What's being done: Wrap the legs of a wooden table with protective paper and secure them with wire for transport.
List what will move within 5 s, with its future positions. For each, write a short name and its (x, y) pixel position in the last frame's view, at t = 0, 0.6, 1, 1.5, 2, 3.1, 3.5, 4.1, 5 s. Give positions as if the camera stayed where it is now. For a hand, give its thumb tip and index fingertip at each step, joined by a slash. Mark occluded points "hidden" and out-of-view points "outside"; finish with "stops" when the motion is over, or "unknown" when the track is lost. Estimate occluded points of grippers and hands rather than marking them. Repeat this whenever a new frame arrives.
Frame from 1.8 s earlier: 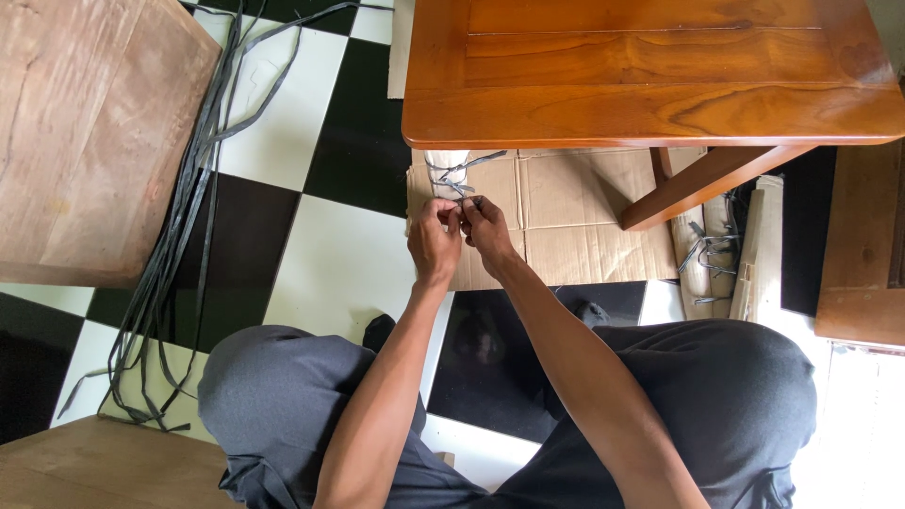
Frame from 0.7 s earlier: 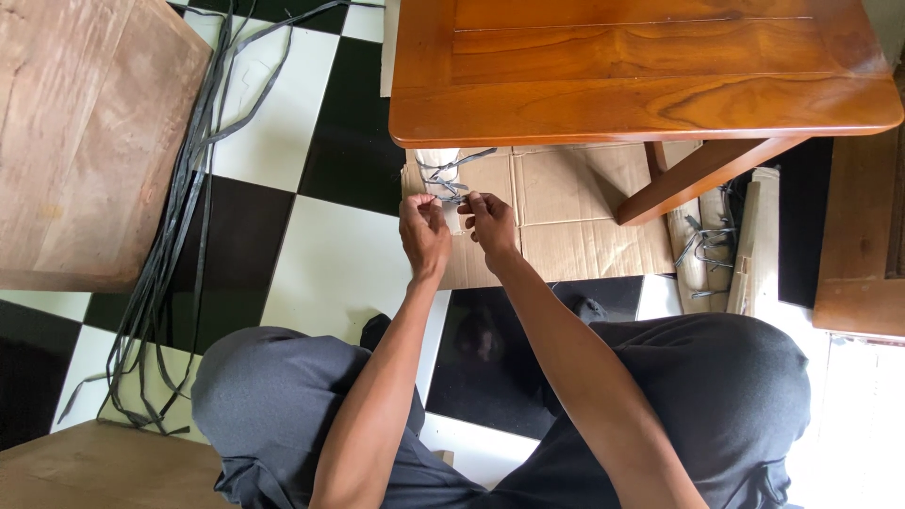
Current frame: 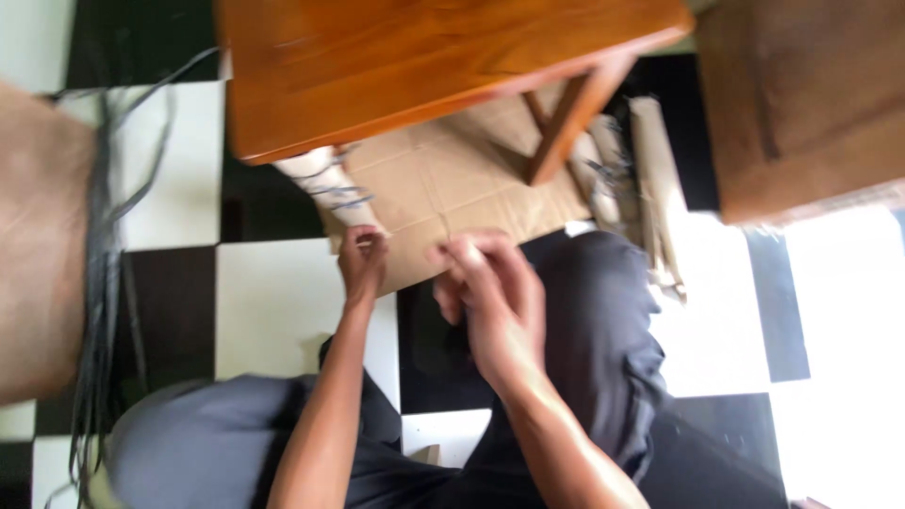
short grey tie strip: hidden hidden hidden (621, 192) (432, 223) (311, 259) (445, 199) (399, 224) (345, 252)
left hand: (380, 237)/(374, 232) (430, 273)/(426, 262) (242, 255)/(235, 238) (234, 252)/(233, 241) (389, 265)/(386, 209) (195, 250)/(218, 246) (208, 276)/(213, 272) (341, 220)/(345, 217) (335, 279)/(340, 277)
right hand: (474, 243)/(463, 259) (623, 305)/(626, 291) (624, 226)/(621, 215) (609, 215)/(613, 204) (463, 237)/(445, 242) (384, 248)/(389, 265) (458, 206)/(464, 210) (394, 207)/(392, 204) (361, 254)/(361, 258)

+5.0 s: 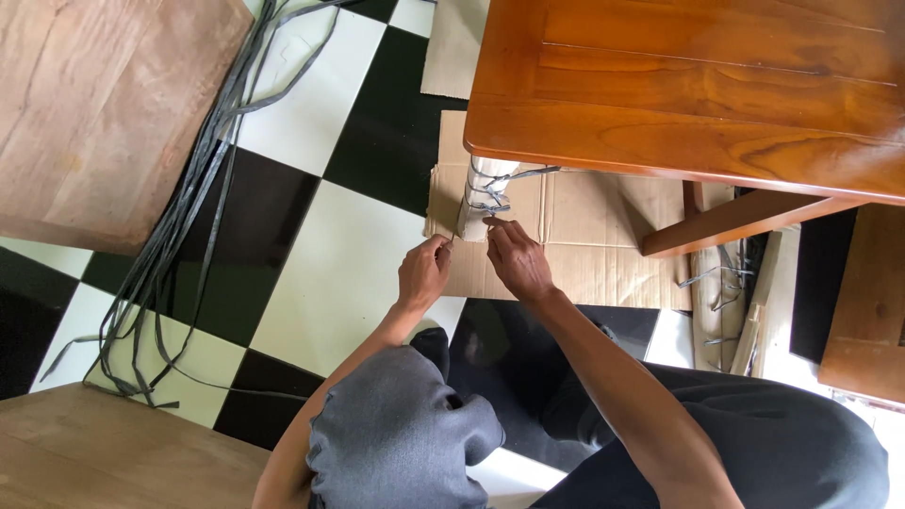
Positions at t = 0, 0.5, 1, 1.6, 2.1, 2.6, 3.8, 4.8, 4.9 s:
left hand: (447, 248)/(451, 248) (469, 264)/(474, 265) (473, 245)/(475, 247) (476, 241)/(475, 255) (473, 235)/(472, 239) (458, 223)/(459, 229) (477, 222)/(473, 223) (487, 224)/(488, 231) (489, 225)/(489, 232)
right hand: (492, 236)/(491, 240) (483, 236)/(479, 233) (482, 248)/(477, 244) (483, 252)/(482, 254) (496, 234)/(494, 238) (512, 221)/(507, 227) (501, 217)/(496, 224) (487, 234)/(482, 238) (487, 234)/(483, 238)

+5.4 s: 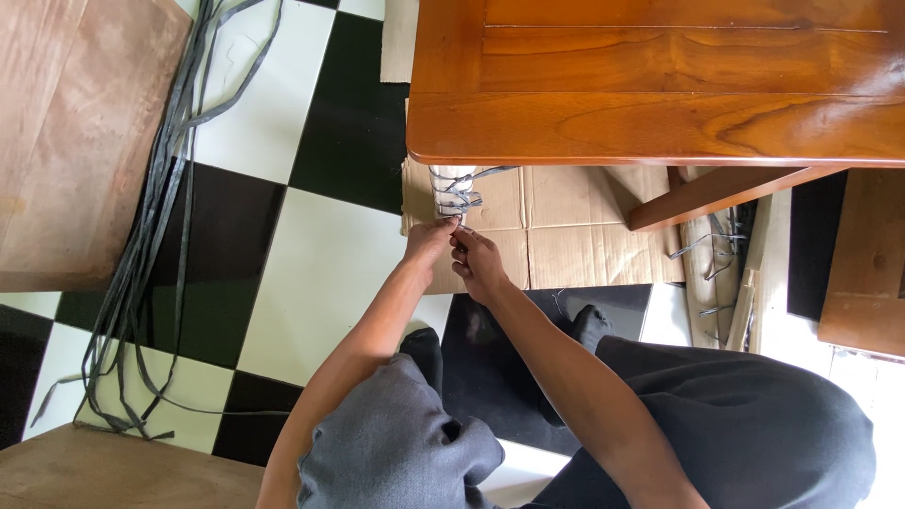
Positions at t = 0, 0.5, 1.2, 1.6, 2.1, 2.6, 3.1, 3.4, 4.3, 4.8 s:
right hand: (456, 228)/(451, 232) (468, 219)/(458, 224) (466, 227)/(457, 230) (470, 228)/(469, 234) (472, 214)/(475, 217) (475, 210)/(476, 214) (457, 228)/(450, 230) (462, 223)/(457, 229) (463, 212)/(457, 220) (463, 211)/(459, 221)

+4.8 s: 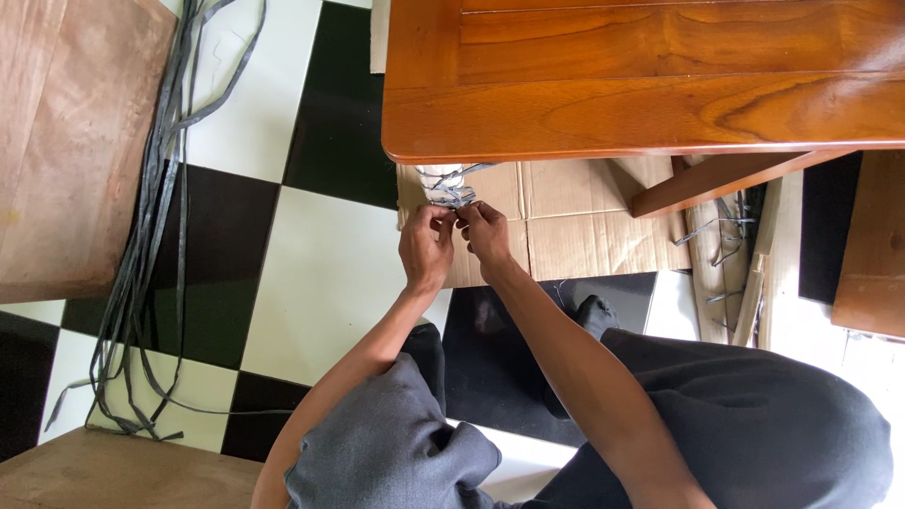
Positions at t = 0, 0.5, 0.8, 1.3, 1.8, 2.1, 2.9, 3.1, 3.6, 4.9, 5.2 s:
short grey tie strip: (452, 208) (450, 205) (471, 216) stops
short grey tie strip: hidden hidden hidden hidden hidden hidden hidden hidden hidden (560, 205) (523, 253)
left hand: (454, 216)/(451, 218) (441, 209)/(437, 211) (421, 207)/(419, 213) (345, 269)/(341, 267) (371, 302)/(353, 288) (329, 241)/(319, 228) (342, 253)/(348, 234) (334, 251)/(340, 232) (361, 251)/(363, 235) (423, 231)/(419, 223) (428, 207)/(429, 201)
right hand: (462, 207)/(459, 218) (467, 201)/(464, 207) (508, 210)/(495, 212) (528, 252)/(531, 248) (491, 257)/(501, 246) (495, 283)/(491, 262) (709, 361)/(705, 348) (707, 318)/(720, 303) (706, 299)/(718, 281) (557, 230)/(554, 226) (527, 200)/(523, 194)

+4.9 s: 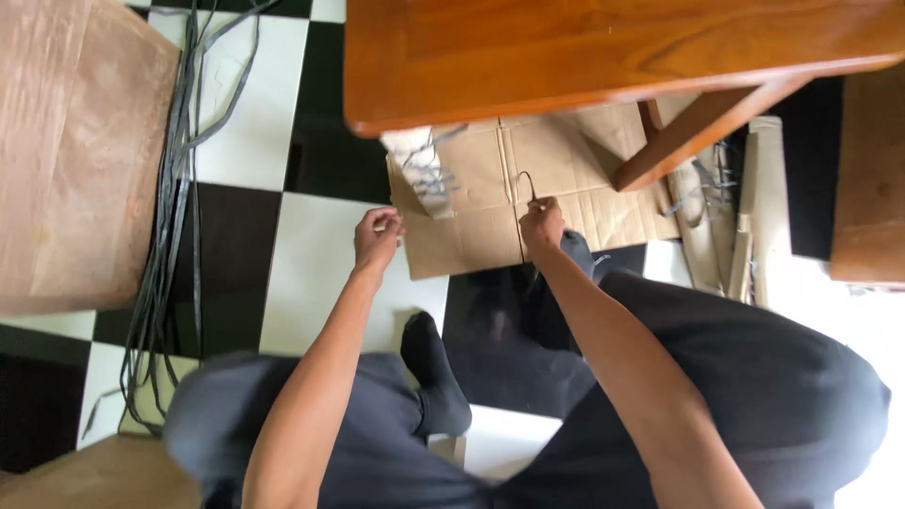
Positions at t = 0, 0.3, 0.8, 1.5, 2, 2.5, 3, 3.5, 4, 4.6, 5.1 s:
short grey tie strip: (529, 185) (495, 232) (434, 207) (487, 209) (460, 216) (433, 223) (432, 233) (434, 243) (438, 237) (444, 230) (437, 235)
left hand: (396, 217)/(393, 210) (400, 196)/(401, 191) (411, 212)/(413, 219) (401, 231)/(399, 216) (410, 234)/(409, 233) (417, 250)/(422, 256) (424, 269)/(429, 274) (439, 268)/(440, 266) (429, 251)/(435, 254) (439, 246)/(433, 250) (435, 240)/(440, 246)
right hand: (528, 209)/(526, 205) (493, 181)/(488, 176) (462, 193)/(461, 196) (513, 196)/(506, 200) (487, 211)/(482, 209) (457, 232)/(450, 230) (445, 235)/(440, 237) (439, 245)/(438, 247) (441, 253)/(441, 254) (445, 247)/(445, 245) (441, 243)/(441, 246)

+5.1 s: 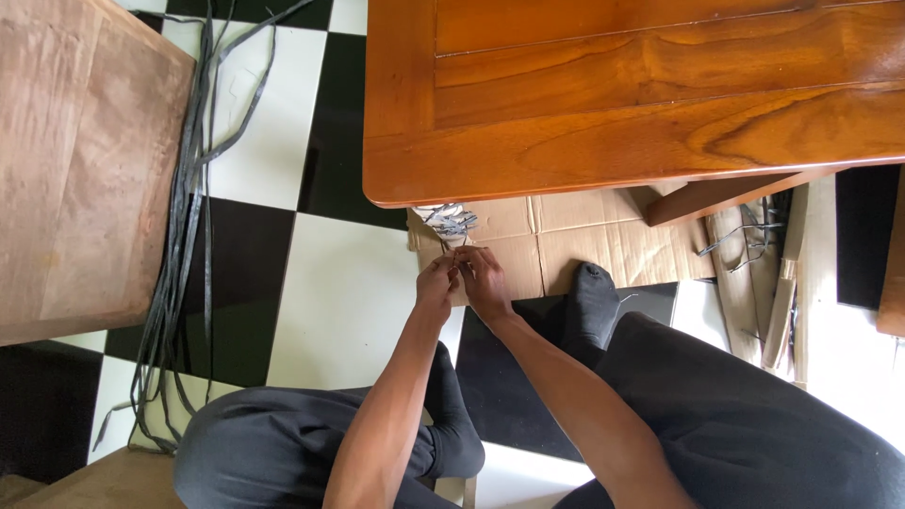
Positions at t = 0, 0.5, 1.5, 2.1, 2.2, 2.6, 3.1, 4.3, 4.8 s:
left hand: (452, 251)/(456, 256) (423, 247)/(424, 247) (420, 239)/(419, 240) (445, 246)/(442, 245) (448, 247)/(447, 247) (448, 244)/(450, 246) (448, 244)/(449, 243) (449, 249)/(447, 245) (442, 245)/(437, 248)
right hand: (458, 259)/(459, 261) (487, 245)/(478, 253) (470, 242)/(465, 248) (462, 242)/(461, 245) (463, 244)/(462, 247) (454, 248)/(456, 258) (453, 249)/(451, 257) stops

